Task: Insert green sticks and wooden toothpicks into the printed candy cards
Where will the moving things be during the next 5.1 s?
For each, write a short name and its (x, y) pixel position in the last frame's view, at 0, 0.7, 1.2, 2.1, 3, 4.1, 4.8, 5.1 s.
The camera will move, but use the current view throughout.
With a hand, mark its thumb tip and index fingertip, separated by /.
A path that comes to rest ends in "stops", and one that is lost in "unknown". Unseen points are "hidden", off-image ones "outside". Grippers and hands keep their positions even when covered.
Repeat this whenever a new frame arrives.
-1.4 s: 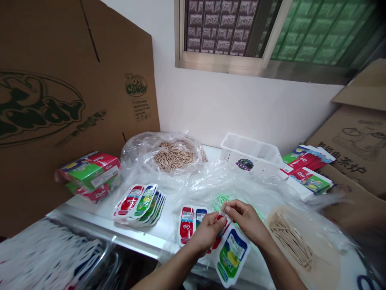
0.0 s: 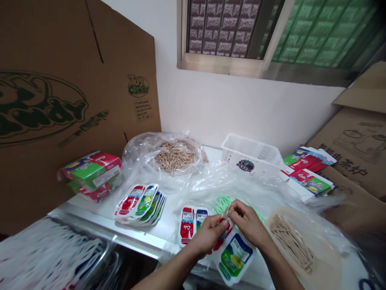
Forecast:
red and green printed candy card: (230, 251) (229, 248) (231, 248) (196, 219) (138, 197) stops
red and green printed candy card: (194, 224) (194, 224) (194, 224) (194, 224) (196, 229) (208, 230) (204, 221) (204, 217)
left hand: (229, 220)/(232, 228) (228, 219)/(234, 229) (229, 222)/(232, 232) (194, 212)/(195, 200) (179, 213)/(174, 208) (213, 222)/(215, 216) (214, 210)/(210, 214) (211, 204)/(209, 212)
right hand: (229, 211)/(230, 216) (230, 208)/(227, 214) (229, 208)/(226, 212) (218, 208)/(216, 204) (200, 232)/(203, 241) (222, 225)/(219, 231) (228, 219)/(237, 217) unknown

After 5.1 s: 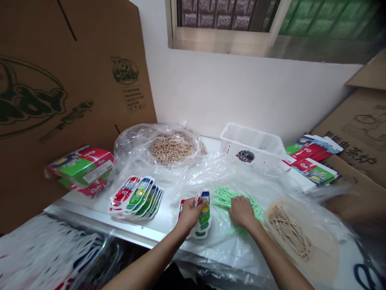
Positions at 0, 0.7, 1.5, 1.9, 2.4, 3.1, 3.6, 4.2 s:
red and green printed candy card: (201, 211) (238, 183) (234, 180) (238, 183) (228, 197) (226, 208) (235, 223) (221, 235)
bunch of green sticks: hidden (237, 201) (242, 199) (240, 200) (238, 201) (236, 208) (234, 216) hidden
left hand: (207, 199)/(206, 206) (235, 185)/(237, 187) (233, 178)/(233, 187) (236, 181)/(237, 187) (231, 188)/(229, 193) (228, 209)/(226, 212) (236, 227)/(236, 224) (229, 209)/(231, 214)

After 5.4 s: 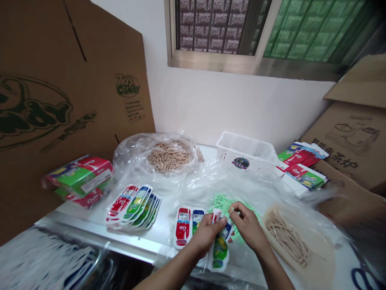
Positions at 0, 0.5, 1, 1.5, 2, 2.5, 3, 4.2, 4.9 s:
red and green printed candy card: (220, 239) (220, 234) (220, 224) (206, 214) (210, 216) (218, 219) (229, 225) (239, 206) (233, 207)
bunch of wooden toothpicks: hidden hidden hidden hidden hidden hidden (281, 222) (273, 218) (279, 226)
left hand: (228, 219)/(230, 225) (229, 220)/(228, 226) (232, 222)/(232, 225) (213, 208)/(212, 200) (222, 219)/(218, 217) (229, 225)/(228, 218) (234, 222)/(231, 227) (241, 199)/(241, 200) (233, 202)/(233, 208)
right hand: (230, 212)/(230, 215) (229, 208)/(230, 213) (229, 218)/(223, 204) (242, 218)/(242, 218) (244, 197)/(242, 195) (232, 214)/(228, 206) (279, 224)/(275, 228) (277, 211)/(269, 212) (284, 229)/(280, 228)

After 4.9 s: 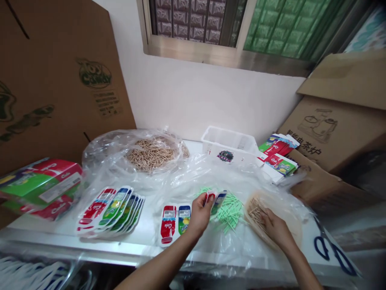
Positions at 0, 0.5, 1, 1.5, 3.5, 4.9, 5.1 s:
red and green printed candy card: (215, 201) (213, 204) (215, 209) (211, 211) (211, 243) stops
bunch of wooden toothpicks: (259, 213) (256, 207) (223, 206) (222, 210) hidden hidden hidden
left hand: (215, 196)/(216, 202) (215, 201)/(216, 205) (216, 213)/(216, 210) (210, 219)/(214, 211) (209, 213)/(215, 216) (207, 215)/(212, 222) (204, 215)/(210, 222)
right hand: (263, 214)/(259, 214) (259, 208)/(254, 204) (228, 213)/(228, 218) (226, 216)/(230, 219) (210, 204)/(207, 206) (208, 202)/(207, 208) (210, 206)/(212, 213)

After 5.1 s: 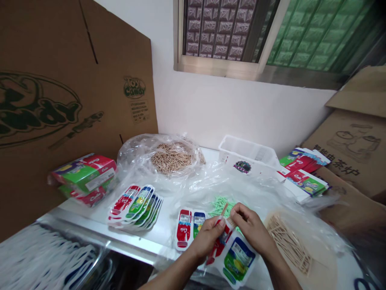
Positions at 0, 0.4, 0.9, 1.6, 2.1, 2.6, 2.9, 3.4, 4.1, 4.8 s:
red and green printed candy card: (232, 254) (231, 246) (218, 221) (188, 214) (175, 208) (136, 206) (133, 201) stops
red and green printed candy card: (191, 227) (191, 227) (191, 227) (191, 227) (191, 227) (191, 227) (191, 227) (188, 232) (208, 240) (209, 235)
left hand: (225, 221)/(230, 230) (228, 226)/(228, 236) (220, 227)/(220, 219) (182, 214)/(186, 204) (168, 210)/(170, 208) (132, 200)/(127, 183) (165, 214)/(163, 213) (178, 223)/(177, 228) (212, 228)/(210, 226) (218, 220)/(214, 222)
right hand: (231, 214)/(233, 221) (231, 209)/(229, 212) (246, 201)/(242, 199) (203, 215)/(202, 217) (192, 207)/(191, 209) (146, 193)/(151, 197) (184, 204)/(179, 209) (223, 221)/(223, 229) (218, 236)/(215, 241) (238, 217)/(235, 207)

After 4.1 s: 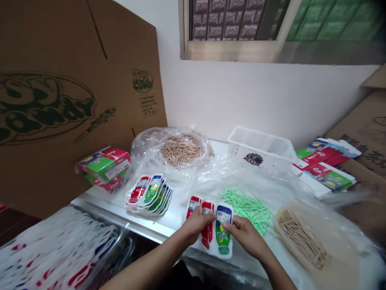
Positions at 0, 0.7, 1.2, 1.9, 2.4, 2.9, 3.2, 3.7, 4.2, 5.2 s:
red and green printed candy card: (216, 227) (217, 223) (212, 201) (237, 185) (240, 185) (237, 178) (238, 182) (238, 186) (230, 198) (217, 203)
bunch of green sticks: hidden hidden (244, 199) (256, 194) (253, 197) (248, 198) (261, 194) (251, 198) (244, 200) (231, 204)
left hand: (219, 216)/(218, 215) (225, 210)/(222, 211) (214, 189)/(212, 198) (236, 178)/(238, 184) (236, 178)/(239, 185) (243, 177)/(243, 183) (239, 178)/(242, 183) (232, 177)/(235, 185) (236, 192)/(235, 197) (220, 205)/(227, 200)
right hand: (226, 225)/(223, 229) (247, 208)/(244, 198) (246, 199)/(244, 200) (256, 191)/(251, 195) (253, 195)/(249, 197) (255, 205)/(245, 200) (260, 193)/(256, 195) (252, 194)/(246, 199) (243, 203)/(244, 207) (235, 211)/(235, 212)

